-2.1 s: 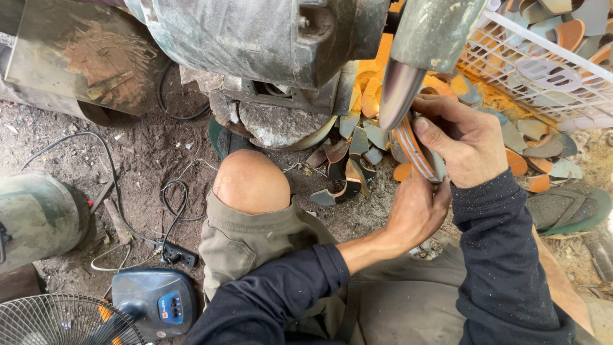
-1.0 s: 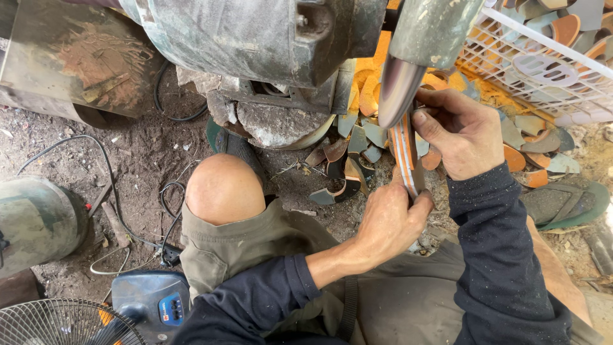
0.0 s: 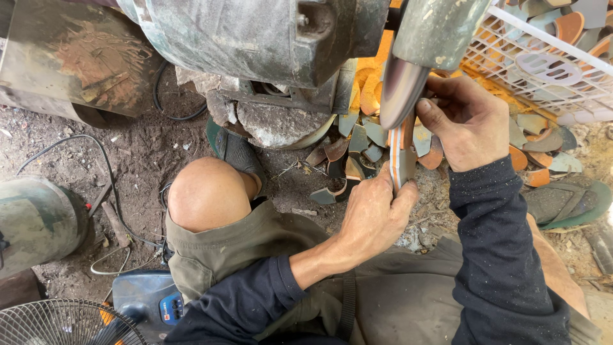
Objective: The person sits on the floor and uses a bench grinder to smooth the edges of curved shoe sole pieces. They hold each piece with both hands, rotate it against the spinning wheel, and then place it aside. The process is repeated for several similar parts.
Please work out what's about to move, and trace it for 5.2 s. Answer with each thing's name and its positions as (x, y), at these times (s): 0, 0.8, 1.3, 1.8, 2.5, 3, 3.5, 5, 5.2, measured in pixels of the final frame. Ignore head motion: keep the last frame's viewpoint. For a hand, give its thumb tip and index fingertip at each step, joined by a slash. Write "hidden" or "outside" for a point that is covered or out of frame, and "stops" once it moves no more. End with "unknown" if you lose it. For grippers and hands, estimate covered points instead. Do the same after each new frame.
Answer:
stack of curved brown and gray sole pieces: (401, 149) (403, 137) (421, 127) (435, 131) (423, 118) (423, 106) (434, 95) (415, 125) (413, 129)
left hand: (412, 186)/(404, 183) (413, 168)/(401, 172) (368, 160)/(368, 140) (377, 185)/(361, 165) (413, 140)/(412, 150) (414, 133)/(412, 143) (417, 129)/(415, 143) (426, 147)/(431, 154) (428, 152)/(432, 160)
right hand: (420, 105)/(425, 84) (427, 90)/(431, 75) (465, 124)/(462, 77) (440, 181)/(449, 162) (464, 102)/(441, 101) (461, 92)/(439, 96) (455, 79)/(440, 88) (421, 94)/(427, 98) (415, 101)/(427, 105)

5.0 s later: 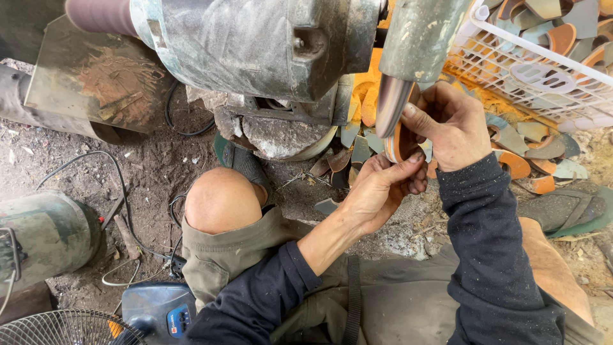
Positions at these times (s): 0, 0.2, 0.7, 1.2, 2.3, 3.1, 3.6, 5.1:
stack of curved brown and gray sole pieces: (402, 137) (401, 140) (400, 150) (404, 155) (398, 132) (396, 126) (397, 126) (385, 142)
left hand: (414, 157)/(419, 164) (415, 162)/(420, 169) (417, 172)/(421, 177) (426, 202)/(423, 196) (376, 161)/(370, 144) (373, 153)/(366, 143) (369, 153)/(361, 143) (359, 164)/(350, 162)
right hand: (406, 109)/(413, 112) (401, 115)/(414, 118) (400, 129)/(408, 123) (410, 150)/(406, 141) (406, 138)/(443, 92) (404, 128)/(437, 86) (401, 129)/(430, 91) (389, 146)/(411, 113)

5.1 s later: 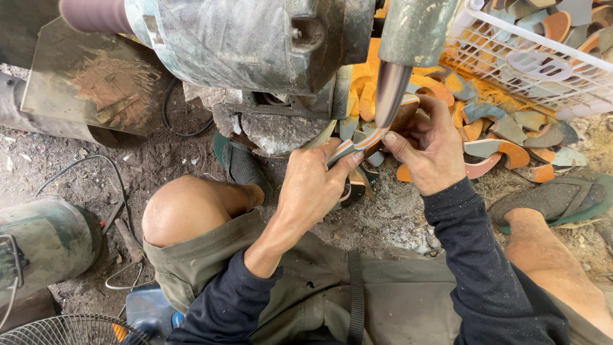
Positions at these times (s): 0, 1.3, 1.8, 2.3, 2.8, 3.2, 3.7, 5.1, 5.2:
stack of curved brown and gray sole pieces: (383, 131) (391, 143) (400, 131) (393, 129) (397, 128) (396, 133) (390, 134) (381, 159) (386, 156)
left hand: (358, 154)/(349, 152) (351, 186)/(355, 162) (364, 142)/(363, 140) (358, 134)/(357, 138) (356, 135)/(358, 137) (354, 136)/(355, 140) (349, 137)/(350, 138) (345, 155)/(341, 146) (348, 154)/(338, 140)
right hand: (388, 136)/(409, 102) (397, 158)/(411, 121) (423, 129)/(433, 74) (408, 118)/(426, 64) (405, 122)/(427, 67) (403, 127)/(426, 75) (397, 138)/(423, 85) (397, 170)/(423, 127) (401, 165)/(424, 120)

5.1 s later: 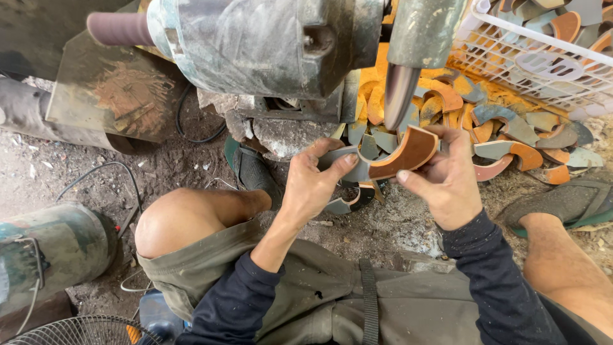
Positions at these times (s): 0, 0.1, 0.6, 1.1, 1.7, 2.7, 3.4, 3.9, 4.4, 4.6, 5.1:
stack of curved brown and gray sole pieces: (388, 163) (392, 160) (402, 135) (399, 135) (391, 142) (384, 174) (389, 161) (380, 157) (383, 169) (439, 153) hidden
left hand: (352, 159)/(348, 151) (355, 159)/(345, 146) (365, 132)/(368, 135) (355, 131)/(359, 137) (350, 137)/(353, 141) (354, 169)/(346, 158) (348, 149)/(354, 157) (345, 143)/(348, 153) (344, 159)/(342, 155) (350, 164)/(341, 156) (355, 163)/(352, 163)
right hand: (403, 174)/(428, 131) (407, 169)/(429, 125) (417, 136)/(438, 78) (407, 132)/(430, 82) (397, 146)/(422, 97) (408, 180)/(425, 143) (401, 164)/(414, 121) (392, 157)/(403, 118) (414, 155)/(412, 139) (479, 133)/(477, 132) (391, 156)/(392, 152)

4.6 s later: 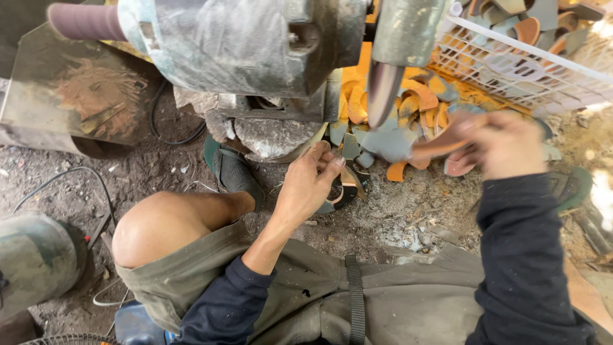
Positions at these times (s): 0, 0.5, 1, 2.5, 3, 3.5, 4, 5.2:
stack of curved black and gray sole pieces: (351, 182) (351, 182) (351, 182) (422, 148) (425, 138) (421, 147) (402, 158) (418, 140)
left hand: (340, 159)/(331, 151) (346, 158)/(342, 158) (344, 162)/(338, 159) (433, 166)/(438, 160) (435, 153)/(435, 147) (430, 167)/(428, 161) (409, 184)/(401, 171) (429, 159)/(430, 153)
right hand: (465, 125)/(461, 124) (377, 152)/(377, 149) (363, 189)/(363, 172) (404, 111)/(393, 99) (407, 94)/(395, 91) (403, 109)/(392, 101) (430, 135)/(408, 128) (402, 98)/(389, 96)

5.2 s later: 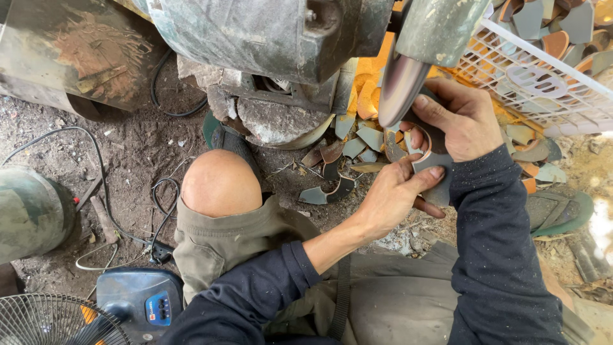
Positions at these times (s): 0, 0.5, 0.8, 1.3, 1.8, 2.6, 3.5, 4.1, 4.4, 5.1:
stack of curved black and gray sole pieces: (433, 146) (427, 156) (437, 141) (416, 138) (420, 140) (425, 142) (425, 150) (419, 151) (414, 150) (413, 143)
left hand: (437, 167)/(437, 160) (405, 180)/(398, 167) (418, 192)/(392, 148) (435, 169)/(413, 141) (451, 168)/(445, 165) (449, 179)/(448, 182) (449, 188)/(440, 201) (441, 192)/(428, 204) (432, 189)/(421, 194) (429, 180)/(417, 192)
right hand: (420, 99)/(406, 94) (448, 153)/(433, 130) (451, 133)/(459, 129) (427, 143)/(428, 112) (432, 134)/(428, 108) (433, 122)/(427, 106) (433, 116)/(429, 98) (430, 115)/(430, 95) (429, 114)/(430, 96) (432, 106)/(433, 87)

